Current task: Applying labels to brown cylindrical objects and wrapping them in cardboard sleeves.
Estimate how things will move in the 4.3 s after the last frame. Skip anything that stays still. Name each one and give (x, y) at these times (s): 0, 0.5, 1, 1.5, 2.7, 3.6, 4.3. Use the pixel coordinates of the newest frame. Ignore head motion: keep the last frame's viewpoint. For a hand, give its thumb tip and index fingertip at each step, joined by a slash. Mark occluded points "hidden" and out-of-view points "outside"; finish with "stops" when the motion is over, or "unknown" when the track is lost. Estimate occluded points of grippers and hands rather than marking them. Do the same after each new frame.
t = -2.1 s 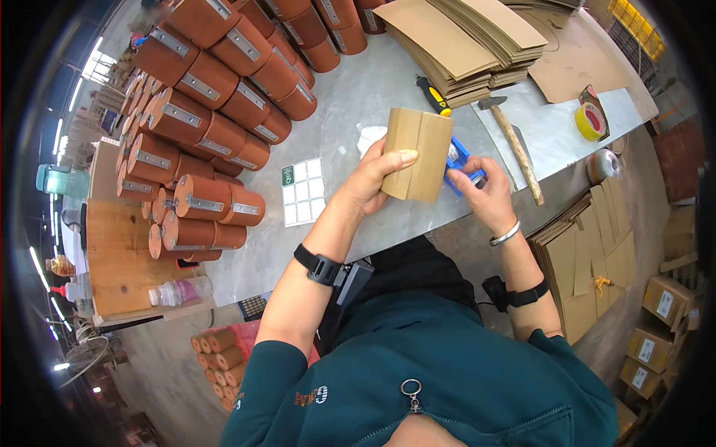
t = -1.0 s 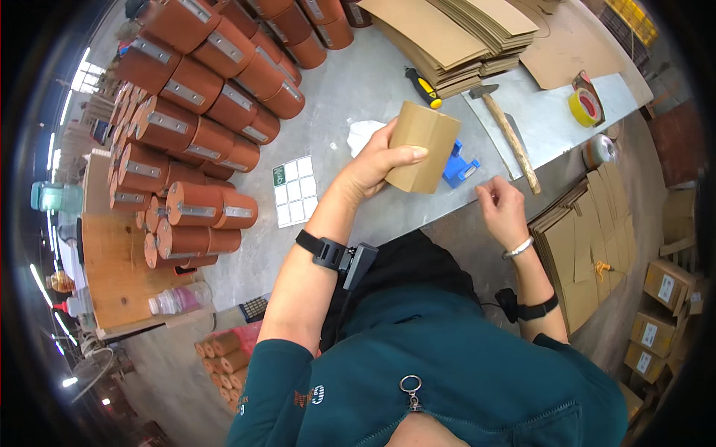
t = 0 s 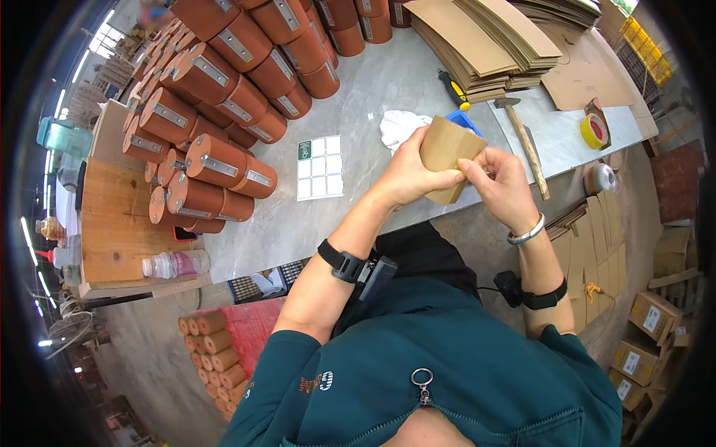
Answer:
cardboard-wrapped cylinder: (450, 159) (425, 179) (394, 210) (266, 322) (267, 395) (248, 392) (248, 392)
brown cylinder with metal strips: (195, 198) (195, 198) (195, 198) (195, 198) hidden (191, 193) (312, 228)
white cloth: (402, 127) (402, 127) (402, 127) (402, 127) (402, 127) (416, 126) (405, 142)
left hand: (460, 176)/(448, 134) (441, 184)/(432, 143) (395, 194)/(417, 162) (300, 283)/(321, 233) (271, 390)/(263, 381) (215, 196)/(172, 192) (332, 246)/(295, 209)
right hand: (461, 164)/(471, 177) (439, 175)/(451, 188) (413, 202)/(436, 163) (333, 281)/(317, 221) (350, 212)/(344, 203) (399, 149)/(401, 125) (406, 151)/(405, 134)

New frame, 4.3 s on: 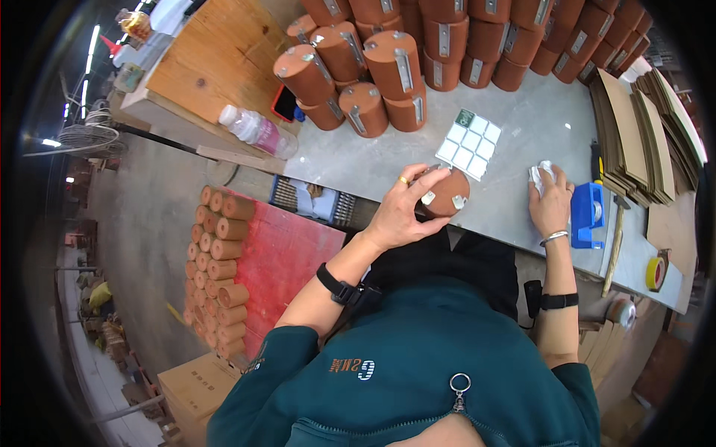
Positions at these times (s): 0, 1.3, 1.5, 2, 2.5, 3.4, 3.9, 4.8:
brown cylinder with metal strips: (443, 192) (450, 185) (450, 184) (451, 182) (451, 183) (442, 174) (445, 170) (457, 198)
white cloth: (543, 177) (494, 229) (472, 234) (458, 240) (460, 242) (484, 217) (440, 223) (510, 198)
left hand: (443, 219)/(442, 165) (459, 215)/(439, 162) (450, 214)/(440, 178) (452, 212)/(447, 187) (459, 211)/(450, 158) (466, 192)/(441, 146) (436, 159)/(464, 155) (423, 148)/(480, 166)
right hand: (534, 183)/(541, 170) (503, 231)/(500, 212) (477, 233)/(489, 180) (456, 244)/(471, 187) (457, 242)/(470, 188) (491, 219)/(492, 200) (437, 233)/(430, 213) (520, 183)/(528, 175)

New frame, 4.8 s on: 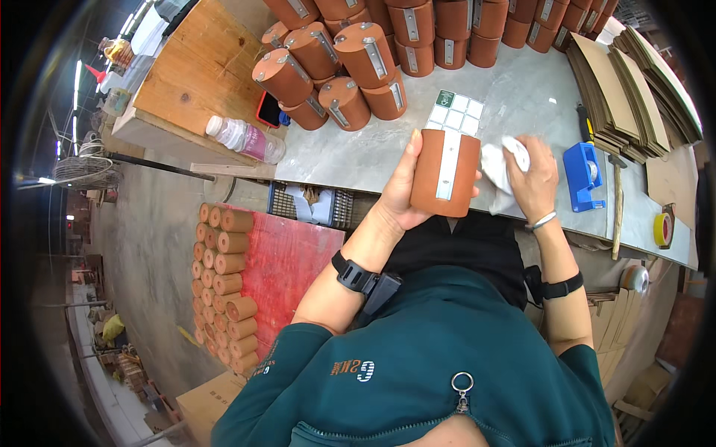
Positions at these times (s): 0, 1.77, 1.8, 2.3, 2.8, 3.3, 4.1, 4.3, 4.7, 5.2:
brown cylinder with metal strips: (445, 172) (454, 186) (455, 189) (466, 174) (461, 165) (472, 150) (483, 160) (496, 163) (503, 164) (507, 155)
white cloth: (501, 168) (482, 144) (487, 138) (509, 152) (472, 205) (549, 139) stops
green label sticker: (444, 98) (444, 98) (444, 98) (444, 98) (444, 98) (444, 98) (444, 98) (444, 98) (443, 98) (434, 79)
left hand: (404, 127)/(465, 138) (428, 152)/(475, 168) (427, 151)/(476, 167) (441, 146)/(473, 149) (446, 137)/(474, 147) (449, 128)/(469, 129) (462, 152)/(475, 146) (464, 155)/(463, 139) (451, 133)/(426, 118) (429, 136)/(420, 136)
right hand: (509, 152)/(516, 142) (480, 138)/(487, 133) (485, 135)/(492, 130) (501, 160)/(507, 150) (484, 208)/(478, 188) (469, 189)/(497, 137) (480, 182)/(496, 148) (482, 186)/(507, 145) (490, 191)/(517, 146) (516, 162)/(540, 138)

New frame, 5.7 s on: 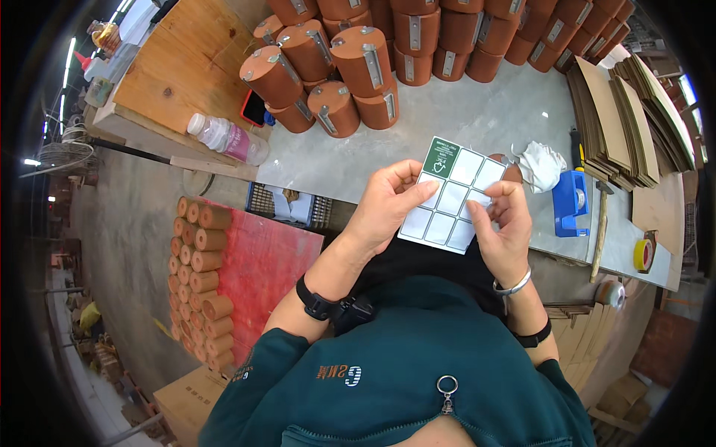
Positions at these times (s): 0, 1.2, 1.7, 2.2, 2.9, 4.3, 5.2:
brown cylinder with metal strips: (506, 173) (506, 173) (506, 173) (506, 173) (506, 173) (506, 173) (477, 186)
white label backing sheet: (450, 196) (410, 241) (356, 242) (288, 202) (294, 208) stops
green label sticker: (441, 158) (423, 208) (432, 183) (437, 211) (380, 215) (524, 216) (486, 193)
left hand: (433, 184)/(439, 178) (426, 220)/(426, 219) (351, 232)/(353, 229) (286, 213)/(289, 213) (373, 202)/(382, 225) (479, 207)/(466, 155) (454, 143)/(481, 159)
right hand: (473, 202)/(491, 191) (442, 221)/(444, 212) (452, 193)/(454, 192) (460, 219)/(461, 219) (409, 226)/(406, 221) (523, 212)/(523, 224) (493, 181)/(495, 198)

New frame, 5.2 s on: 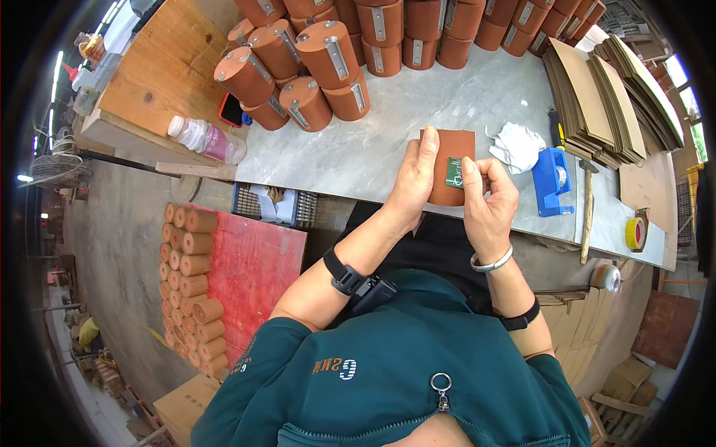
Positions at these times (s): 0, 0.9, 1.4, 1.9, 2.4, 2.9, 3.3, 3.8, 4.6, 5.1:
brown cylinder with metal strips: (449, 168) (444, 171) (433, 158) (457, 158) (465, 180) (484, 204) (417, 182) (398, 176) (397, 182) (423, 155)
green label sticker: (455, 172) (450, 172) (461, 168) (472, 165) (472, 181) (476, 198) (399, 176) (380, 172) (389, 176) (425, 177)
cardboard sleeve sheet: (584, 91) (584, 91) (584, 91) (584, 91) (584, 91) (584, 91) (577, 85) (585, 90) (428, 170) (425, 188)
left hand: (423, 127)/(454, 142) (421, 131)/(448, 147) (455, 143)/(445, 137) (464, 137)/(452, 133) (467, 182)/(473, 153) (481, 210)/(487, 188) (401, 173)/(422, 177) (384, 168)/(409, 168) (395, 177)/(410, 175) (422, 184)/(406, 127)
right hand: (465, 162)/(468, 179) (453, 164)/(464, 181) (453, 158)/(462, 168) (484, 146)/(500, 128) (494, 147)/(489, 145) (506, 159)/(516, 162) (571, 120)/(598, 123) (590, 120)/(615, 121) (439, 244)/(453, 204) (460, 236)/(447, 209)

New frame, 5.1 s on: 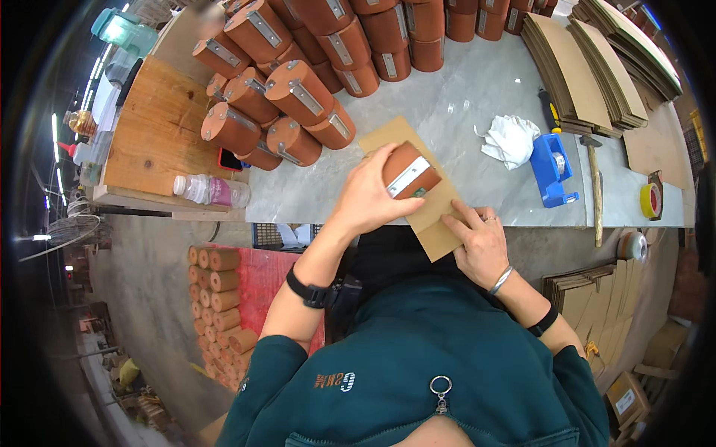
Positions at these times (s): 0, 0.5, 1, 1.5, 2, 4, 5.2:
brown cylinder with metal strips: (409, 173) (421, 177) (417, 177) (415, 172) (419, 174) (413, 140) (428, 179)
cardboard sleeve sheet: (423, 201) (424, 205) (418, 200) (407, 166) (414, 167) (416, 142) (431, 201)
left hand: (416, 200)/(391, 145) (427, 202)/(408, 150) (419, 178)/(411, 150) (424, 176)/(423, 151) (416, 179)/(405, 157) (389, 175)/(388, 169) (442, 209)/(415, 159)
right hand: (466, 242)/(448, 218) (464, 244)/(447, 219) (469, 238)/(452, 217) (438, 183)/(435, 176) (429, 176)/(438, 160) (377, 141)/(410, 129) (417, 212)/(432, 152)

